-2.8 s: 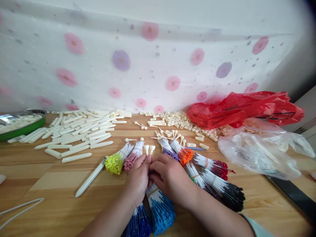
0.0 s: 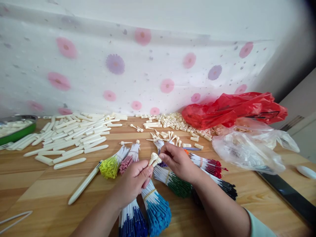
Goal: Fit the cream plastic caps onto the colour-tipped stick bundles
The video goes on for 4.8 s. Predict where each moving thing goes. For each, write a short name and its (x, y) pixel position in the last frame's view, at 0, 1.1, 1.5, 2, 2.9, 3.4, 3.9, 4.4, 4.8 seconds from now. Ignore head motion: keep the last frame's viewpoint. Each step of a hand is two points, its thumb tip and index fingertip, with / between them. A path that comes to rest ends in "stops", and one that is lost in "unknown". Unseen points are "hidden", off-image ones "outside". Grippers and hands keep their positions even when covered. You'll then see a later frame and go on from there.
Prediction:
cream plastic cap with stem: (157, 161) (157, 162) (157, 161) (158, 162) (146, 137) hidden hidden hidden hidden
cream plastic cap with stem: (153, 158) (153, 158) (153, 157) (154, 159) (137, 148) (137, 149) (138, 151) (147, 153) (154, 158)
left hand: (154, 166)/(148, 180) (154, 165)/(148, 179) (154, 165)/(148, 179) (154, 165)/(148, 178) (141, 153)/(142, 164) (140, 153)/(141, 160) (145, 155)/(146, 163) (150, 159)/(149, 171) (154, 164)/(149, 180)
right hand: (160, 155)/(163, 160) (159, 155)/(166, 164) (161, 155)/(165, 162) (159, 154)/(167, 163) (152, 129)/(153, 135) (138, 170)/(136, 172) (145, 171)/(140, 173) (154, 159)/(153, 157) (157, 155)/(158, 154)

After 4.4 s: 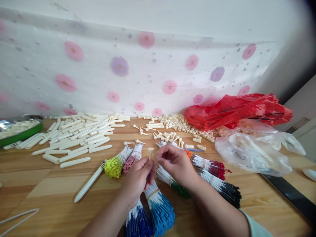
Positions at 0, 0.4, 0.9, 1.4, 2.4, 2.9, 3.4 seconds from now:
cream plastic cap with stem: (151, 153) (158, 158) (157, 159) (158, 160) (158, 160) hidden hidden
left hand: (154, 159)/(153, 171) (158, 164)/(153, 179) (155, 161)/(151, 177) (155, 161)/(151, 178) (155, 161)/(151, 177) (141, 151)/(139, 160) (134, 154)/(135, 155)
right hand: (158, 159)/(157, 157) (161, 155)/(162, 154) (161, 154)/(163, 159) (161, 153)/(168, 162) (160, 154)/(166, 162) unknown

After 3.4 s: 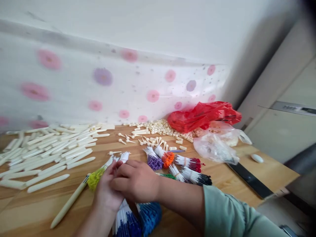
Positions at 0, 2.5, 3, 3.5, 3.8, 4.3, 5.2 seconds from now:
handful of cream plastic caps: hidden hidden hidden (211, 125) (155, 174) (137, 168) (137, 168)
left hand: (122, 163)/(123, 163) (122, 154)/(118, 161) (122, 156)/(122, 159) (138, 165)/(140, 169) (137, 168)/(138, 176) unknown

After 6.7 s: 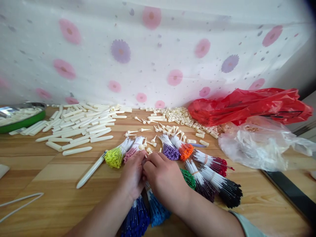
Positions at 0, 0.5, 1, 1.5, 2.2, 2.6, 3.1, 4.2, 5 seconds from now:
cream plastic cap with stem: (142, 147) (142, 147) (164, 158) (165, 160) (164, 160) (164, 161) (164, 161) hidden hidden
left hand: (150, 151)/(146, 157) (150, 150)/(146, 157) (163, 162)/(162, 168) (162, 162)/(158, 172) (162, 163)/(158, 173) (162, 163)/(157, 173) (162, 162)/(156, 172) (131, 141)/(138, 143) (125, 139)/(124, 141)
right hand: (146, 172)/(146, 172) (149, 168)/(148, 171) (169, 155)/(169, 155) (167, 152)/(170, 159) (168, 155)/(172, 162) (167, 153)/(172, 161) (167, 154)/(171, 161) (181, 129)/(183, 127) (145, 135)/(145, 132)

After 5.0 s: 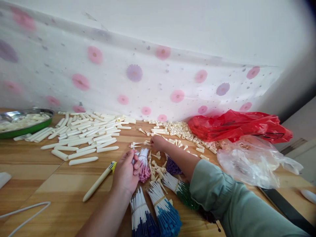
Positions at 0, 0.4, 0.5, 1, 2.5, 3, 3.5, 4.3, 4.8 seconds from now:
cream plastic cap with stem: hidden hidden hidden hidden hidden (162, 164) (168, 170) stops
left hand: (136, 150)/(136, 152) (145, 156)/(145, 153) (146, 155)/(145, 152) (148, 154)/(146, 153) (149, 156)/(150, 163) (166, 166)/(163, 179) (170, 173)/(163, 186) stops
right hand: (150, 148)/(150, 144) (155, 147)/(155, 143) (156, 150)/(156, 147) (161, 154)/(156, 156) (154, 164)/(148, 164) (168, 162)/(168, 158) (170, 167)/(171, 168) (168, 166)/(171, 170) (170, 166)/(172, 172)

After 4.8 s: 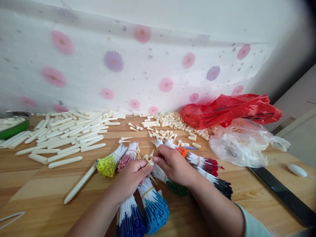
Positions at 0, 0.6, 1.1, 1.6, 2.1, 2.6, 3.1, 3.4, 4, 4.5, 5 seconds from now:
cream plastic cap with stem: (150, 163) (144, 158) (135, 142) (133, 139) stops
cream plastic cap with stem: hidden hidden hidden hidden (139, 152) (143, 149) (151, 154) (152, 157) stops
bunch of small metal springs: hidden hidden hidden (122, 160) (132, 165) (137, 170) hidden hidden hidden hidden hidden
left hand: (154, 165)/(147, 178) (148, 159)/(143, 173) (130, 145)/(131, 155) (123, 148)/(127, 145) (132, 146)/(141, 155) (140, 149)/(141, 159) (145, 155)/(146, 163) (148, 157)/(149, 166) stops
right hand: (154, 158)/(157, 163) (146, 154)/(148, 156) (137, 134)/(141, 138) (142, 151)/(138, 153) (139, 147)/(136, 150) (142, 164)/(139, 163) (161, 152)/(158, 154) (163, 155)/(157, 156) (158, 152)/(159, 157) (157, 153)/(161, 160) (158, 152)/(162, 160)

